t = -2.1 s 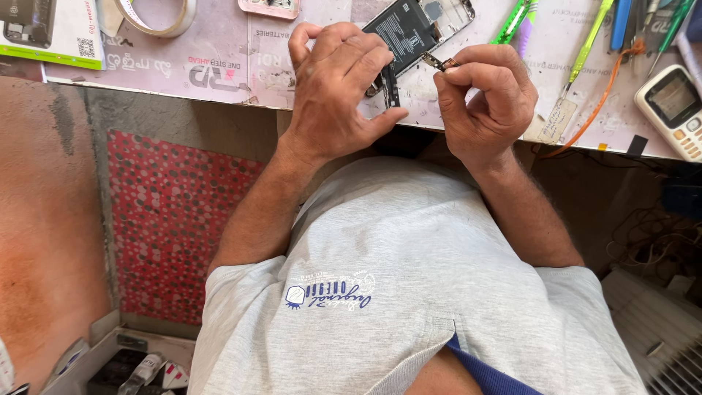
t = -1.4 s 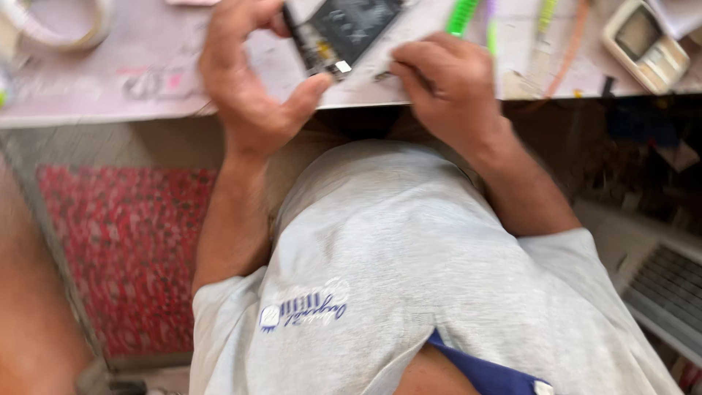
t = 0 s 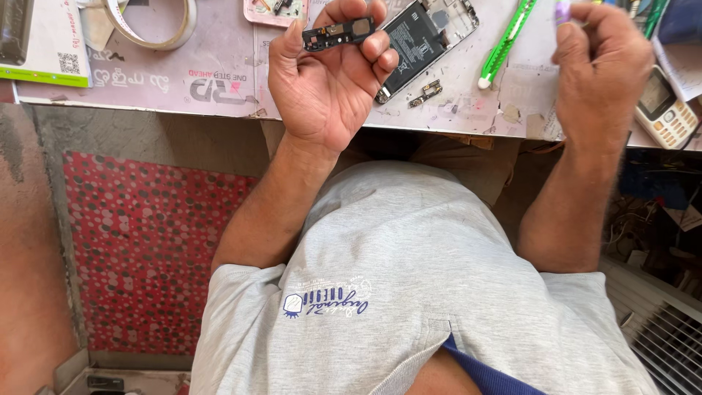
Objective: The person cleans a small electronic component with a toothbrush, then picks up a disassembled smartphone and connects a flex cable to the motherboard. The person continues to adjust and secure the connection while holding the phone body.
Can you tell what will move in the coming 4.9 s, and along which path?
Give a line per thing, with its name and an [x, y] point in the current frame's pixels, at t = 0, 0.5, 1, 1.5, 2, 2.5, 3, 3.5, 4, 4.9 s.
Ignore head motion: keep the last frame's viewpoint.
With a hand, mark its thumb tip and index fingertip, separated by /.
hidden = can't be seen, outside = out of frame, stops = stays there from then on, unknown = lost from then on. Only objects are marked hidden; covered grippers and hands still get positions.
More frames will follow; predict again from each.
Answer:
black phone speaker module: [338, 34] [335, 33] [352, 30] [361, 26] [347, 33] [360, 27] [349, 33] [354, 34] [352, 33] [358, 31]
green and purple toothbrush: [563, 11] [424, 71] [400, 89] [404, 72] [407, 77] [395, 84] [412, 78] [433, 69] [422, 85] [419, 88]
left hand: [289, 23]/[353, 21] [291, 27]/[347, 21] [304, 24]/[357, 20] [307, 28]/[365, 14] [302, 30]/[368, 6] stops
right hand: [565, 21]/[564, 18] [428, 106]/[436, 72] [421, 102]/[409, 77] [413, 100]/[412, 72] [416, 104]/[414, 75] [404, 116]/[403, 85] [415, 108]/[418, 80] [427, 100]/[428, 75] [423, 107]/[422, 82] [428, 104]/[428, 81]

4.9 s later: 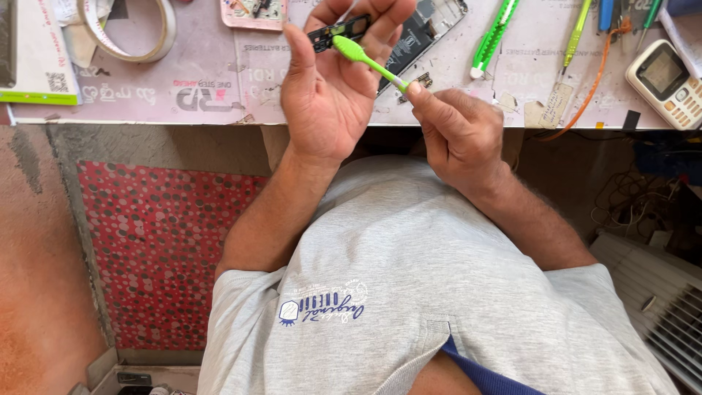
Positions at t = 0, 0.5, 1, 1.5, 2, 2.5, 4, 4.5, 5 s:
black phone speaker module: [338, 32] [338, 37] [346, 38] [361, 58] [360, 92] [335, 64] hidden [298, 55] [298, 55]
small charging circuit board: [420, 83] [420, 83] [420, 83] [420, 83] [420, 83] [420, 83] [440, 93] [483, 105] [522, 116]
green and purple toothbrush: [405, 88] [426, 64] [405, 91] [440, 71] [441, 119] [487, 66] [548, 79] stops
opened smartphone body with battery: [417, 33] [417, 33] [417, 33] [417, 33] [417, 33] [417, 33] [417, 33] [457, 74] [503, 89]
left hand: [280, 37]/[348, 9] [285, 40]/[353, 13] [291, 45]/[356, 24] [379, 99]/[351, 17] [406, 121]/outside [379, 98]/outside unknown
right hand: [419, 100]/[416, 77] [426, 91]/[429, 67] [409, 109]/[408, 85] [438, 99]/[450, 74] [453, 120]/[444, 111] [512, 84]/[499, 72] [432, 102]/[439, 99] [433, 101]/[445, 103] [452, 104]/[464, 104]

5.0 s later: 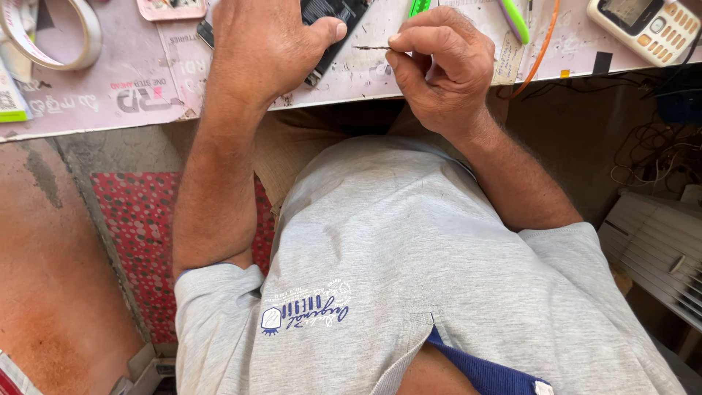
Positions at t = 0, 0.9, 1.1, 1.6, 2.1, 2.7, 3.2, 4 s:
small charging circuit board: [376, 47] [360, 48] [340, 63] [342, 36] [347, 29] [352, 27] [350, 28] [334, 32]
opened smartphone body with battery: [331, 15] outside outside outside outside outside outside outside
left hand: [341, 30]/outside outside/[328, 1] [323, 1]/outside [330, 14]/outside [321, 35]/outside [313, 32]/outside [314, 33]/outside [327, 36]/outside
right hand: [386, 47]/[397, 45] [392, 58]/[393, 44] [378, 72]/[378, 55] [383, 52]/[386, 31] [386, 40]/[391, 23] [387, 37]/[382, 20] [384, 38]/[390, 18] [378, 32]/[398, 21]

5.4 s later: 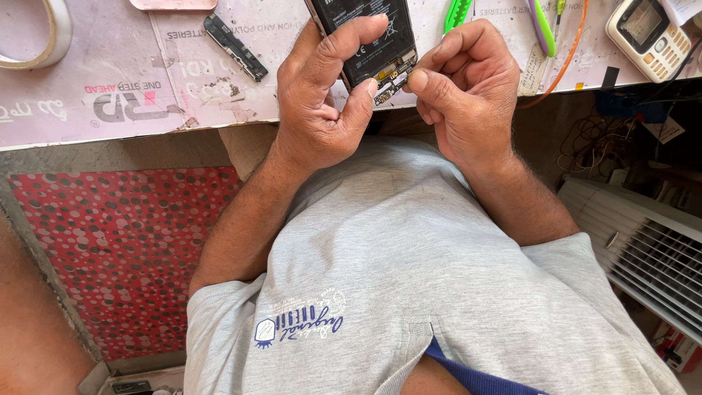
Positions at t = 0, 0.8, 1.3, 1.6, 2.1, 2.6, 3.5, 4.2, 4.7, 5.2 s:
small charging circuit board: [393, 87] [398, 85] [440, 63] [448, 55] [447, 56] [442, 57] [403, 66] [392, 67] stops
left hand: [367, 82]/[373, 29] [366, 79]/[372, 25] [365, 80]/[371, 28] [365, 80]/[372, 28] [363, 82]/[373, 22] [362, 85]/[372, 28] [383, 83]/[373, 36] [368, 65]/[366, 63] stops
right hand: [423, 74]/[445, 57] [407, 86]/[416, 69] [432, 80]/[440, 71] [440, 77]/[448, 68] [440, 76]/[447, 69] [438, 77]/[444, 70] [410, 78]/[418, 64] [405, 75]/[410, 66] [404, 71]/[409, 62] [407, 72]/[414, 59]

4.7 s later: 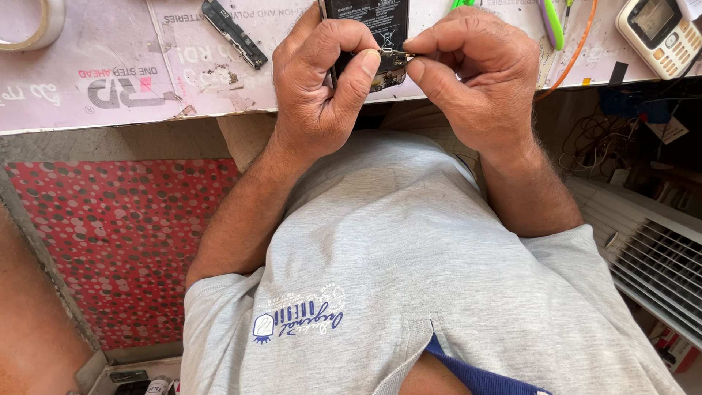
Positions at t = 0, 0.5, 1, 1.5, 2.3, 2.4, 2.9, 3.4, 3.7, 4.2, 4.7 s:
small charging circuit board: [395, 55] [397, 53] [452, 76] [428, 118] [413, 102] [413, 102] [413, 100] [457, 78] [466, 66] stops
opened smartphone body with battery: [366, 13] [367, 14] [354, 20] outside [355, 11] [356, 11] [355, 9] [353, 2] outside outside outside
left hand: [371, 52]/[371, 52] [370, 52]/[371, 51] [349, 63]/outside [349, 75]/[341, 3] [357, 85]/[358, 18] [357, 85]/[358, 18] [356, 87]/[360, 20] [359, 82]/[362, 16] stops
right hand: [410, 60]/[416, 52] [413, 62]/[421, 49] [460, 83]/[466, 66] [437, 114]/[449, 103] [419, 107]/[434, 101] [418, 106]/[433, 100] [419, 102]/[434, 93] [467, 86]/[475, 67] [477, 71]/[481, 58] stops

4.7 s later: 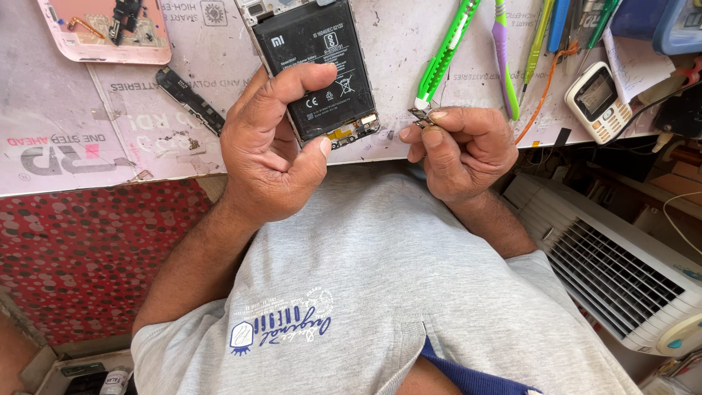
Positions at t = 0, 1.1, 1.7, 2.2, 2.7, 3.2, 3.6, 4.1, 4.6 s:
small charging circuit board: [424, 118] [365, 149] [368, 159] [355, 149] [362, 147] [358, 147] [360, 143] stops
opened smartphone body with battery: [310, 55] [330, 77] stops
left hand: [322, 138]/[324, 82] [325, 146]/[332, 91] stops
right hand: [438, 126]/[442, 117] [376, 149]/[381, 150] [373, 153]/[384, 154] [364, 150]/[373, 150] [371, 141]/[376, 145] [370, 145]/[375, 150] [371, 148]/[374, 154] [369, 150]/[371, 156] [368, 145]/[371, 150]

